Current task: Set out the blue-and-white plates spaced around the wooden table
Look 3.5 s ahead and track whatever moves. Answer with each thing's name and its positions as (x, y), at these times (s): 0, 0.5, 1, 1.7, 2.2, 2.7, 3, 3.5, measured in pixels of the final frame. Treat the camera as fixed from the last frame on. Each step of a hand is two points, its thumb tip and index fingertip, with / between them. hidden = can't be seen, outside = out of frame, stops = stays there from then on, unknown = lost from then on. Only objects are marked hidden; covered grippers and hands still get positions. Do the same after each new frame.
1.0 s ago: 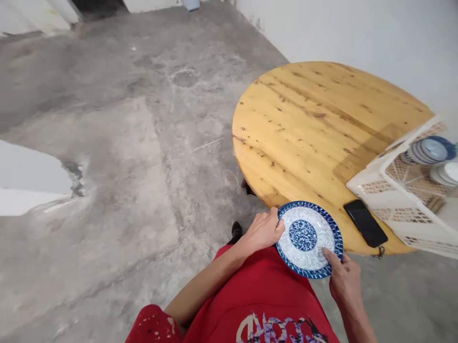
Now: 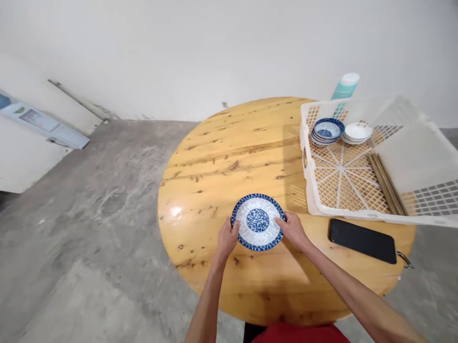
blue-and-white plate: (258, 222) (244, 186) (238, 174) stops
right hand: (277, 218)/(279, 224) (260, 188)/(262, 192) (252, 177)/(252, 183) (250, 174)/(250, 181) (268, 208)/(267, 211) (256, 287)/(258, 283) (250, 286)/(252, 283) (243, 269)/(244, 268)

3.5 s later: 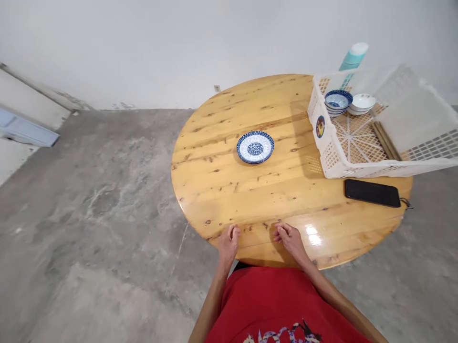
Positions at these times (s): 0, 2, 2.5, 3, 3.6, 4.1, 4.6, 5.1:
blue-and-white plate: (255, 148) (256, 168) (273, 203) (270, 205) stops
left hand: (235, 230)/(239, 228) (239, 160)/(238, 160) (256, 193)/(251, 198) (254, 194)/(249, 200) (254, 194)/(247, 200) unknown
right hand: (277, 226)/(275, 228) (268, 183)/(265, 190) (284, 221)/(281, 229) (280, 223)/(276, 229) (289, 224)/(281, 231) (295, 221)/(289, 229) (286, 223)/(280, 230) (273, 222)/(270, 227)

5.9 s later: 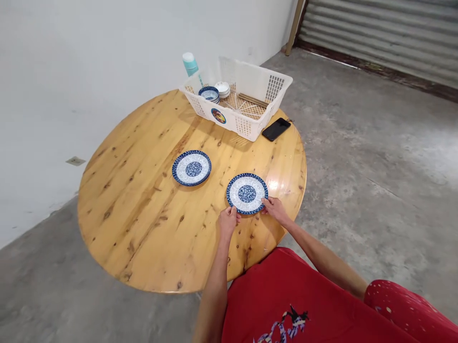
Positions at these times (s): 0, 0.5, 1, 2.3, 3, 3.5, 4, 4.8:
right hand: (262, 200)/(263, 206) (261, 199)/(262, 208) (268, 199)/(268, 210) (259, 204)/(262, 207) (273, 199)/(271, 207) (262, 223)/(262, 224) (215, 270)/(218, 265) (214, 259)/(217, 264)

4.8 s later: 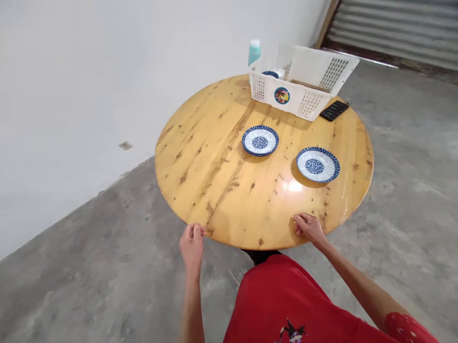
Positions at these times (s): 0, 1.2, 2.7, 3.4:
blue-and-white plate: (260, 141) (249, 152) (233, 186) (237, 186)
left hand: (198, 227)/(202, 227) (232, 148)/(226, 151) (220, 175)/(214, 178) (222, 176)/(219, 179)
right hand: (294, 217)/(295, 223) (264, 161)/(265, 168) (244, 200)/(242, 208) (246, 201)/(243, 208)

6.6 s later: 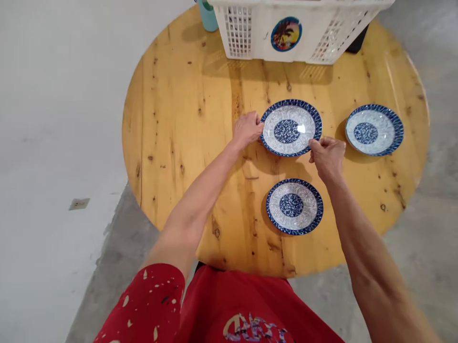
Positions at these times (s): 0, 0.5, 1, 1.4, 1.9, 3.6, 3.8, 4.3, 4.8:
blue-and-white plate: (290, 129) (211, 176) (192, 183) (193, 180) (194, 180) (192, 183) stops
blue-and-white plate: hidden (286, 134) (286, 134) (286, 134) (286, 134) (284, 135) (278, 133) (188, 95) (165, 82)
left hand: (262, 122)/(260, 125) (192, 161)/(192, 162) (177, 165)/(177, 167) (179, 162)/(177, 163) (178, 162)/(172, 166) (268, 122)/(264, 130) (260, 121)/(258, 129) (172, 95)/(168, 102) (152, 84)/(149, 90)
right hand: (311, 143)/(312, 153) (226, 196)/(226, 210) (201, 201)/(198, 213) (198, 200)/(196, 209) (200, 201)/(196, 207) (282, 156)/(284, 156) (276, 156)/(277, 155) (198, 118)/(198, 120) unknown

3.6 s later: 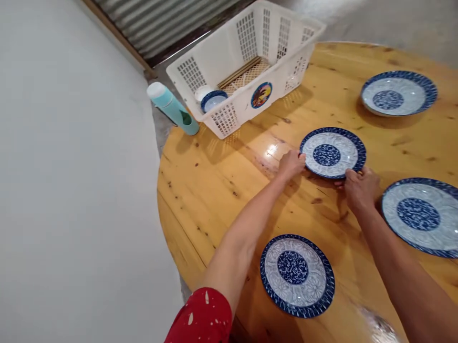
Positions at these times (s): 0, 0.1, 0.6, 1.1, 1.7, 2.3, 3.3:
blue-and-white plate: (331, 153) (326, 156) (225, 191) (197, 195) (201, 190) stops
left hand: (305, 155)/(307, 164) (298, 160)/(302, 168) (209, 200)/(210, 209) (184, 204)/(185, 212) (186, 200)/(186, 204) (187, 196)/(188, 200) (182, 200)/(185, 206)
right hand: (347, 171)/(346, 169) (342, 175)/(341, 174) (247, 202)/(247, 203) unknown

